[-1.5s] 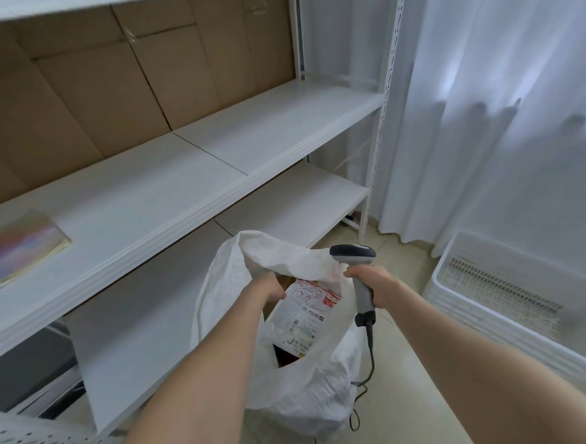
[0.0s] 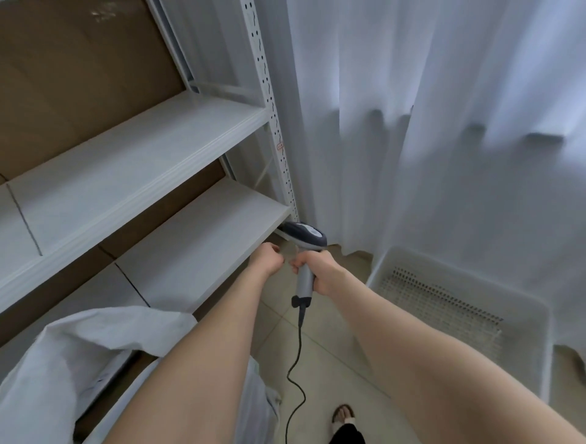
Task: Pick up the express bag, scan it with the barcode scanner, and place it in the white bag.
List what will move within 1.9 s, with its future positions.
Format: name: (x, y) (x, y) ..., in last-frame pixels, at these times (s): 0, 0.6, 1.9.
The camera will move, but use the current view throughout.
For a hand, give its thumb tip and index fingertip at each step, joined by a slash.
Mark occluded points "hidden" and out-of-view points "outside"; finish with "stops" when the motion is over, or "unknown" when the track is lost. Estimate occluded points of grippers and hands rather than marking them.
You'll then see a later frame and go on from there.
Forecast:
gray and black barcode scanner: (306, 256) (320, 227) (254, 206)
left hand: (279, 255)/(277, 246) (299, 222)/(297, 215) (258, 214)/(260, 215)
right hand: (295, 269)/(298, 264) (310, 234)/(314, 230) (254, 212)/(256, 207)

